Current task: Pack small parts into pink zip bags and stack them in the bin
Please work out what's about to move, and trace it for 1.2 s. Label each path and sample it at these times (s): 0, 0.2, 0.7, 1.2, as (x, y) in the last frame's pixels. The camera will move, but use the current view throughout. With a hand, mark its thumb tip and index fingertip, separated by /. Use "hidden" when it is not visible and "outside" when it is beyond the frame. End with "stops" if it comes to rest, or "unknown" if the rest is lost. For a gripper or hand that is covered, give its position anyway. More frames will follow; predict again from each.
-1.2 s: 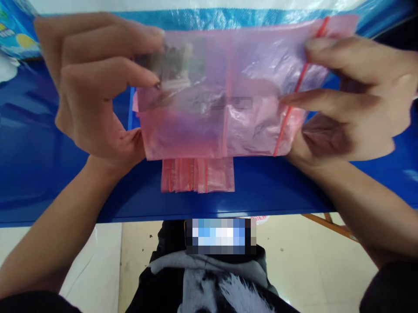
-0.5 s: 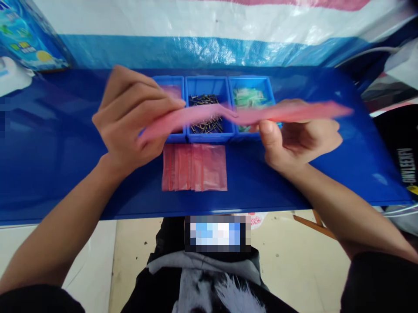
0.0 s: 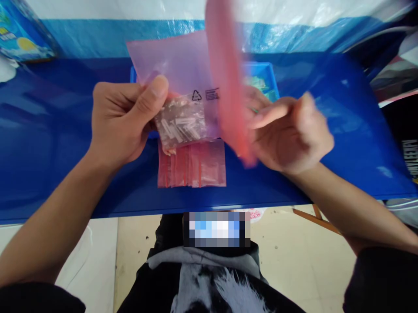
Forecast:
pink zip bag with small parts: (193, 89) (185, 102) (147, 67) (160, 99)
left hand: (167, 89)/(152, 129) (174, 112)/(157, 121) (152, 90)/(122, 21) (167, 126)/(167, 87)
right hand: (274, 119)/(227, 136) (236, 141)/(225, 130) (230, 143)/(218, 122) (227, 144)/(215, 146)

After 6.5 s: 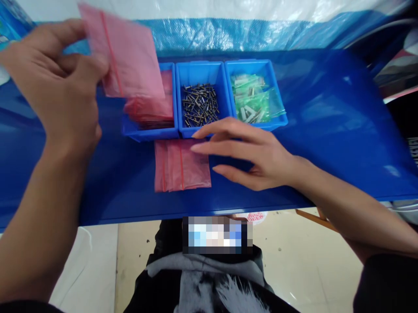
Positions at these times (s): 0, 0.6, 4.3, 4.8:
pink zip bag with small parts: (127, 57) (154, 94) hidden hidden
pink zip bag with small parts: (191, 165) (191, 165) (227, 84) (219, 82)
left hand: (115, 66)/(106, 30) (161, 117)/(164, 91) unknown
right hand: (219, 169)/(194, 155) (206, 188)/(183, 175) (249, 131)/(279, 123) (266, 105)/(274, 109)

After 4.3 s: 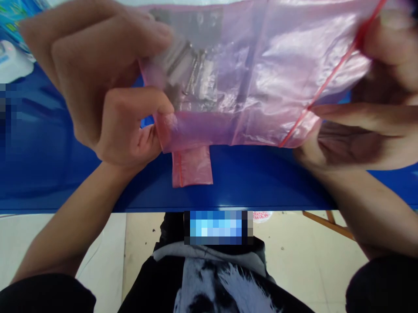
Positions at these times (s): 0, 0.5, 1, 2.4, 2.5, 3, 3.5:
pink zip bag with small parts: (251, 76) (250, 74) (224, 76) (175, 86) (173, 87) (173, 86) (179, 77)
pink zip bag with small parts: (192, 166) (192, 166) (192, 166) (190, 161) (193, 163) (195, 162) (213, 162)
right hand: (270, 127)/(305, 120) (295, 100)/(301, 105) (287, 137)/(260, 127) (213, 182)/(204, 175) (219, 180)/(213, 176) (215, 180)/(208, 175) (241, 148)/(223, 147)

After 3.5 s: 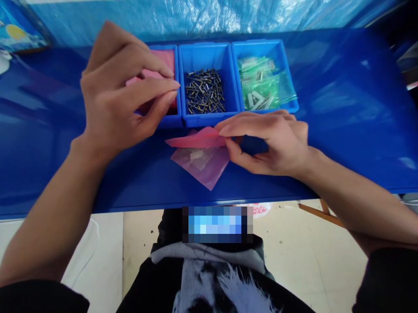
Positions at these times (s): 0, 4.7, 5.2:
pink zip bag with small parts: (201, 155) hidden (217, 93)

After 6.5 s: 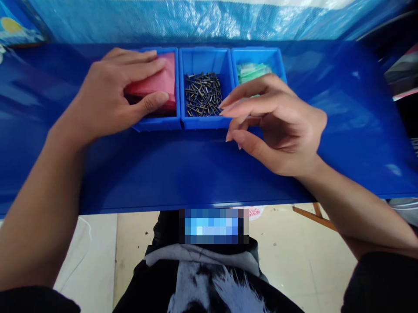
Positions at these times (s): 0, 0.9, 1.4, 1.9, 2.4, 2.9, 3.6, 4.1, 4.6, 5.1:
pink zip bag with small parts: (157, 80) (153, 75) (153, 80) (149, 69) stops
left hand: (169, 103)/(167, 60) (166, 102)/(182, 77) (168, 104)/(180, 81) (184, 126)/(194, 112) (186, 123)/(200, 117) (186, 127)/(198, 120) (189, 129)/(194, 116) (182, 121)/(192, 109) (181, 121)/(185, 120) (183, 120)/(181, 118)
right hand: (234, 141)/(223, 112) (234, 133)/(219, 128) (240, 120)/(221, 114) (234, 125)/(219, 119) (236, 123)/(218, 120) (233, 126)/(218, 121) (233, 126)/(219, 120) (251, 115)/(249, 126) (273, 108)/(265, 126) (258, 106)/(253, 126)

